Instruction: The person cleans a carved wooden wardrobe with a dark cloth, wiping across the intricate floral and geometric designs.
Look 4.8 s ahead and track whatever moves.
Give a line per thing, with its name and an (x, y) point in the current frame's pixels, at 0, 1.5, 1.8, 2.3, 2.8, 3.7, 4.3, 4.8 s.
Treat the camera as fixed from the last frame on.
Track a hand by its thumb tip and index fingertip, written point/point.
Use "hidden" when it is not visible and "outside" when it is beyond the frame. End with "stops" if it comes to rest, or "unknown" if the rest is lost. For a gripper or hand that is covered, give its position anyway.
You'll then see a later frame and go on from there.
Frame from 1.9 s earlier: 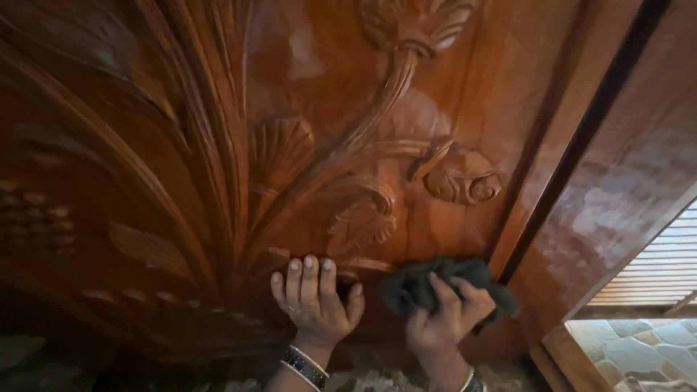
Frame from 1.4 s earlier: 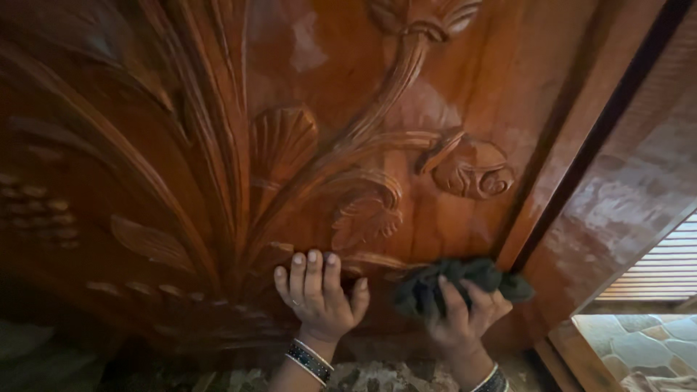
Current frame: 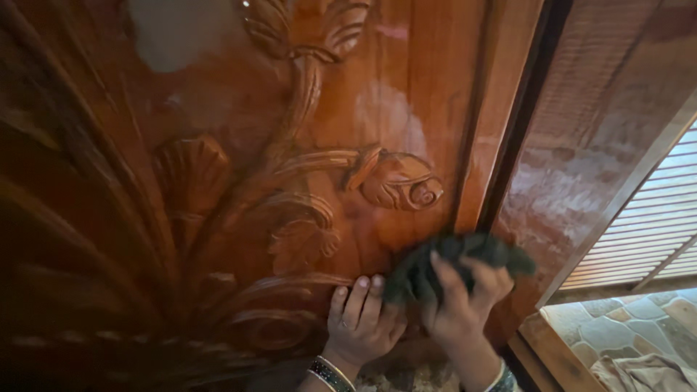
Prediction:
dark green cloth: (455, 266) (450, 302) (466, 231) (453, 277) (449, 306) (467, 271) (457, 308) (526, 265)
left hand: (403, 310)/(395, 283) (404, 314)/(400, 279) (406, 307)/(402, 283) (406, 311)/(401, 285) (400, 310)/(402, 282) (415, 311)/(405, 301) (415, 316)/(411, 282) (416, 312)/(413, 283)
right hand: (427, 283)/(435, 265) (416, 305)/(429, 290) (438, 255)/(446, 233) (431, 290)/(440, 266) (420, 309)/(431, 294) (449, 300)/(451, 272) (424, 314)/(436, 299) (500, 281)/(512, 263)

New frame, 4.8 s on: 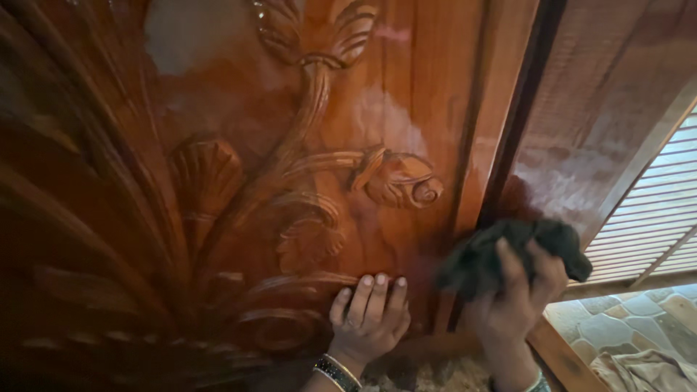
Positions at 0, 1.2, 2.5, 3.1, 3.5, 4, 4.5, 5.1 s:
dark green cloth: (512, 257) (530, 257) (552, 267) (534, 278) (533, 266) (449, 285) (434, 279) (404, 267)
left hand: (403, 308)/(400, 279) (494, 302)/(479, 265) (494, 330)/(475, 293) (495, 333)/(476, 303) (396, 299)/(378, 273) (387, 316)/(368, 275) (379, 301)/(376, 276) (339, 324)/(326, 300)
right hand: (487, 274)/(498, 255) (480, 276)/(496, 252) (514, 271)/(548, 252) (486, 280)/(524, 261) (504, 283)/(524, 256) (437, 296)/(430, 278) (394, 300)/(394, 276) (378, 295)/(364, 264)

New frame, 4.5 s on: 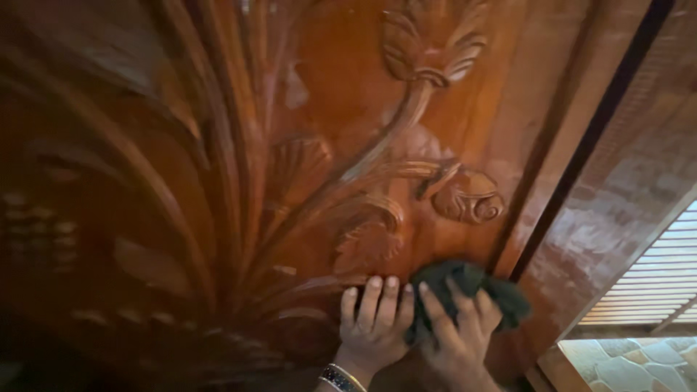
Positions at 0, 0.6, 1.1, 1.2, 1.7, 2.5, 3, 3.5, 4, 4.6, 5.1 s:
dark green cloth: (466, 294) (438, 278) (334, 287) (336, 265) (312, 299) (270, 275) (267, 291) (209, 214) (180, 261) (247, 305) (223, 305)
left hand: (407, 310)/(407, 285) (366, 328)/(355, 302) (265, 339)/(241, 296) (266, 343)/(241, 299) (271, 357)/(243, 306) (278, 357)/(240, 307) (248, 365)/(180, 323) (248, 357)/(187, 320) outside/(133, 363) (230, 384)/(160, 343) (227, 386)/(169, 334)
right hand: (423, 311)/(425, 286) (407, 304)/(399, 270) (314, 309)/(290, 290) (318, 293)/(288, 274) (303, 312)/(287, 285) (258, 283)/(235, 270) (251, 316)/(228, 300) (204, 249)/(151, 228) (178, 294)/(127, 286) (230, 342)/(201, 322) (200, 337)/(172, 316)

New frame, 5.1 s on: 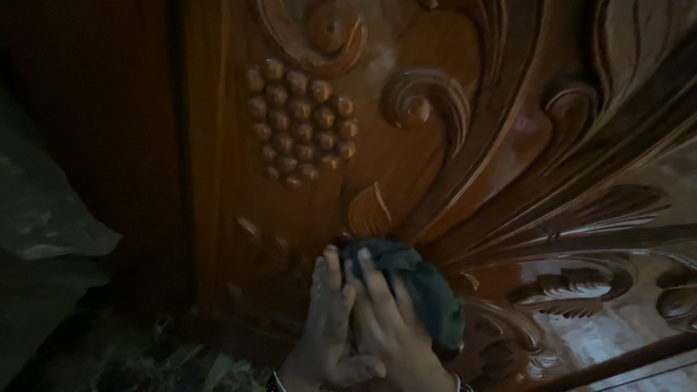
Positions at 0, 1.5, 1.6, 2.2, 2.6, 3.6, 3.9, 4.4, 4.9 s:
dark green cloth: (403, 287) (403, 255) (405, 259) (416, 269) (434, 284) (496, 333) (628, 356) (483, 329) (453, 333)
left hand: (371, 362)/(346, 278) (363, 372)/(346, 273) (364, 375)/(347, 275) (374, 375)/(354, 280) (375, 372)/(358, 279) (411, 354)/(409, 291) (413, 356)/(414, 295) (415, 357)/(414, 297) (410, 354)/(398, 294)
right hand: (359, 297)/(348, 261) (359, 275)/(349, 237) (358, 275)/(350, 240) (365, 280)/(370, 247) (406, 288)/(405, 259) (475, 323)/(478, 313) (519, 338)/(520, 323) (439, 336)/(436, 308) (417, 350)/(418, 325)

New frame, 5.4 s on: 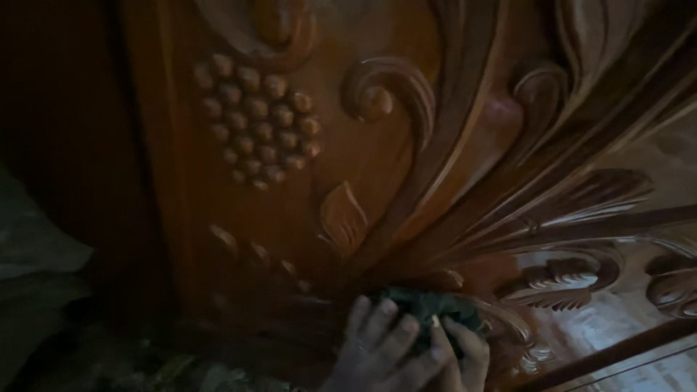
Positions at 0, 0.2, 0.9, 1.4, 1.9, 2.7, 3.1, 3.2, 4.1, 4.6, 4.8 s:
dark green cloth: (425, 316) (431, 315) (484, 358) (490, 356) (655, 385) outside (649, 381) outside (553, 377) (527, 367) (556, 329)
left hand: (427, 363)/(437, 338) (440, 373)/(452, 348) outside/(514, 348) outside/(514, 357) outside outside outside outside outside/(586, 388) outside (558, 371)/(572, 338)
right hand: (423, 335)/(437, 323) (434, 338)/(440, 319) outside/(524, 384) outside outside outside outside outside outside outside outside

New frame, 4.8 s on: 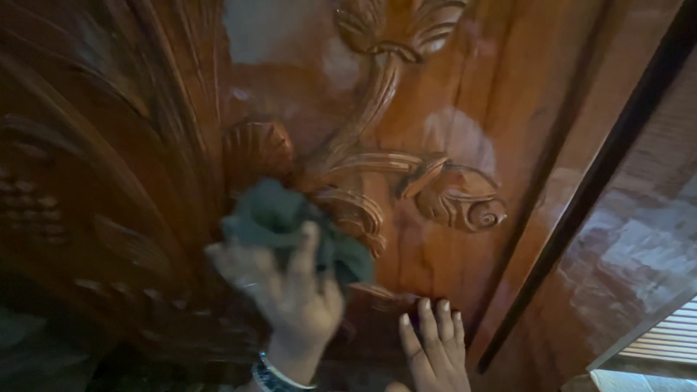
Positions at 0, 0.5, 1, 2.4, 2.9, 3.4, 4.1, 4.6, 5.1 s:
dark green cloth: (294, 236) (366, 312) (349, 298) (337, 266) (329, 277) (332, 251) (244, 225) (248, 245) (263, 276)
left hand: (323, 267)/(313, 236) (404, 342)/(409, 325) (368, 316)/(377, 297) (365, 276)/(371, 266) (348, 283)/(346, 259) (353, 254)/(360, 232) (273, 228)/(272, 209) (268, 240)/(267, 230) (270, 282)/(272, 271)
right hand: (390, 374)/(409, 315) (405, 352)/(419, 313) (393, 369)/(413, 313) (392, 366)/(407, 315) (394, 362)/(408, 311) (392, 364)/(407, 313) (302, 290)/(329, 231) (322, 275)/(334, 243) (339, 280)/(373, 249)

